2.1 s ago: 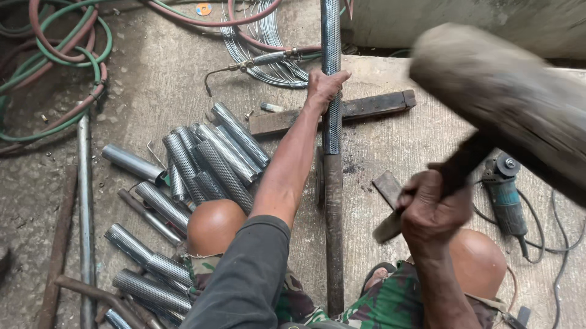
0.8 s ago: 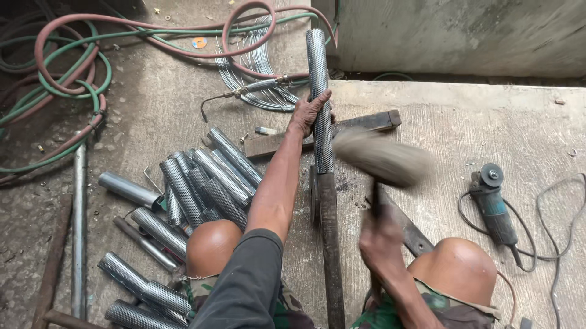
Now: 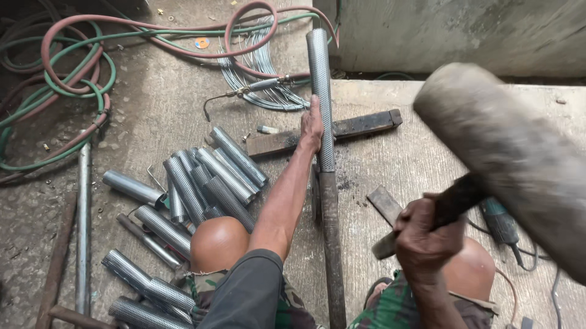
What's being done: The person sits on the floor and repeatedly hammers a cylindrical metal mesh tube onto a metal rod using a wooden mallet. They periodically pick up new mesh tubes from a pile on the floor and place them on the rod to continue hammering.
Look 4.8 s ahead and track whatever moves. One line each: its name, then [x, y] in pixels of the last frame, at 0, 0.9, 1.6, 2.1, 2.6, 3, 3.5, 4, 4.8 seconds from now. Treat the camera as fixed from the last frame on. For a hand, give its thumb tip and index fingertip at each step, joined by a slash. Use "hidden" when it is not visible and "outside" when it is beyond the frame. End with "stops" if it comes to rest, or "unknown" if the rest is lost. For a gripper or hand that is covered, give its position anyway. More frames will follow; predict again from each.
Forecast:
wooden mallet: [499, 164] [413, 119] [481, 86] [413, 72] [395, 83] [360, 120] [391, 102] [386, 100] [452, 118]
long perforated metal mesh tube: [321, 99] [321, 105] [322, 111] [322, 119] [323, 117] [323, 115] [322, 111] [324, 115] [321, 103]
left hand: [314, 103]/[321, 115] [310, 110]/[329, 129] [309, 113]/[331, 133] [310, 119]/[329, 137] [312, 119]/[330, 139] [310, 120]/[327, 138] [319, 140]/[326, 154] [315, 142]/[330, 155] [320, 129]/[330, 136]
right hand: [419, 204]/[420, 206] [390, 180]/[385, 192] [406, 147]/[405, 152] [382, 137]/[386, 145] [380, 143]/[378, 151] [354, 175]/[362, 177] [376, 157]/[374, 164] [374, 148]/[368, 166] [396, 164]/[393, 171]

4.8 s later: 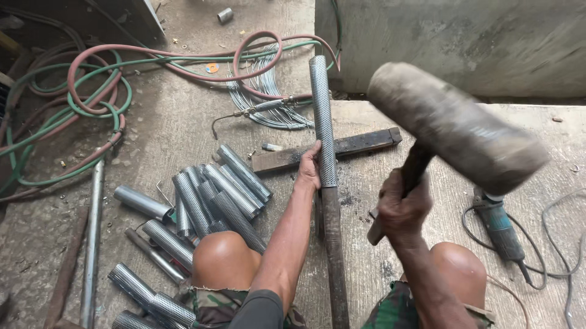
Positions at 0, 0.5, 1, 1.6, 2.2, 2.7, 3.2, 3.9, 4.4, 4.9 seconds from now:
wooden mallet: [444, 133] [419, 129] [398, 126] [365, 146] [371, 155] [369, 145] [368, 176] [356, 175] [423, 185] [428, 173]
left hand: [322, 144]/[331, 151] [319, 149]/[331, 151] [322, 148]/[330, 148] [322, 148]/[332, 153] [328, 142]/[334, 152] [322, 143]/[335, 151] [321, 141]/[329, 148] [320, 140]/[331, 148] [338, 155]/[334, 152] [324, 147]/[334, 151]
right hand: [393, 175]/[391, 182] [385, 183]/[383, 186] [378, 183]/[376, 187] [358, 193]/[360, 198] [364, 209]/[365, 215] [359, 203]/[362, 209] [359, 226]/[367, 228] [350, 227]/[359, 229] [381, 225]/[380, 222] [389, 225]/[388, 223]

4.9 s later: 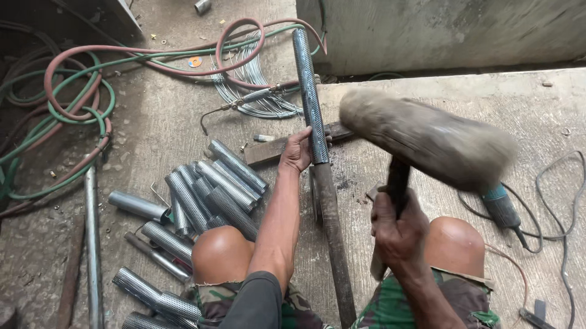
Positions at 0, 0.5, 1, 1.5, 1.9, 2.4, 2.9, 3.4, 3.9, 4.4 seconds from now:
wooden mallet: [417, 144] [397, 136] [379, 141] [358, 150] [373, 141] [421, 119] [420, 67] [361, 124] [376, 156] [433, 157]
long perforated metal mesh tube: [309, 95] [310, 93] [310, 97] [308, 99] [313, 108] [314, 110] [313, 111] [314, 110] [313, 103] [311, 100]
left hand: [313, 129]/[323, 132] [324, 134]/[324, 136] [315, 126]/[321, 125] [314, 126]/[322, 127] [313, 140]/[319, 135] [318, 148]/[319, 138] [315, 145]/[322, 140] [313, 140]/[322, 136] [313, 133]/[322, 134] [318, 137]/[322, 136]
right hand: [381, 200]/[380, 199] [376, 198]/[373, 200] [366, 200]/[366, 208] [347, 206]/[354, 211] [362, 193]/[359, 193] [376, 156]/[374, 162] [376, 128]/[375, 133] [348, 177]/[355, 181] [364, 200]/[364, 201] [383, 197]/[382, 198]

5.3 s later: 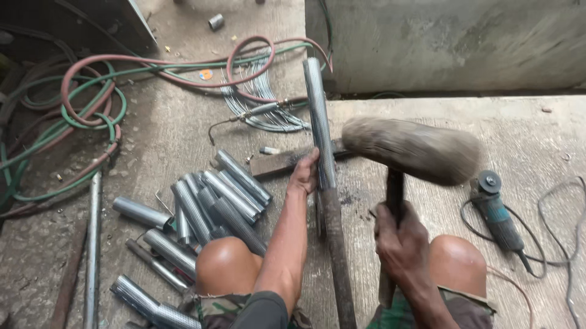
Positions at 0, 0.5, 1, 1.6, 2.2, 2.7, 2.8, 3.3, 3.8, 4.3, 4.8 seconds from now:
wooden mallet: [406, 155] [380, 145] [368, 137] [372, 88] [396, 95] [439, 131] [438, 130] [416, 133] [416, 133] [408, 133] [409, 135]
long perforated metal mesh tube: [320, 122] [321, 128] [321, 140] [323, 132] [323, 126] [279, 32] [285, 37] [293, 72] [299, 108] [302, 103] [269, 55]
left hand: [319, 153]/[327, 155] [321, 166]/[326, 168] [331, 184]/[331, 173] [337, 176]/[333, 166] [343, 152]/[333, 152] [306, 37]/[267, 38] [296, 28]/[284, 34] [317, 97]/[316, 79] [307, 98]/[311, 111] [320, 126]/[311, 113] [261, 26]/[272, 49]
right hand: [380, 213]/[378, 217] [371, 207]/[371, 208] [361, 184]/[363, 192] [369, 146]/[365, 152] [387, 146]/[381, 159] [421, 160]/[414, 168] [420, 159]/[413, 168] [406, 161]/[396, 172] [405, 160]/[397, 172] [400, 160]/[392, 172] [400, 162]/[396, 174]

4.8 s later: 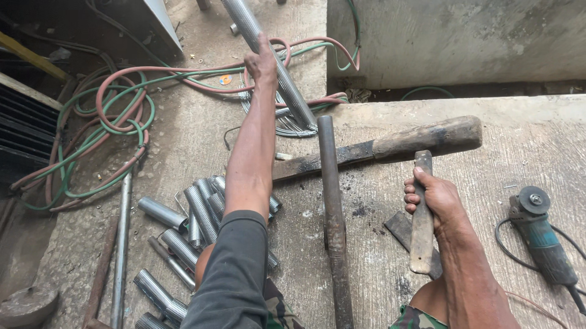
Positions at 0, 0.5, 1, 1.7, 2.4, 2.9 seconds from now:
wooden mallet: [426, 143] [420, 141] [419, 139] [441, 114] [445, 202] [453, 148]
long perforated metal mesh tube: [269, 62] [300, 52] [316, 49] [270, 69] [314, 94] [321, 84]
left hand: [259, 33]/[273, 55] [319, 52]/[306, 50] [328, 67]/[319, 59] [284, 63]/[282, 68] [335, 95]/[316, 95] [340, 89]/[322, 87]
right hand: [414, 173]/[409, 187] [408, 174]/[404, 187] [409, 173]/[401, 187] [413, 165]/[408, 177] [372, 210]/[381, 203] [405, 207]/[403, 205]

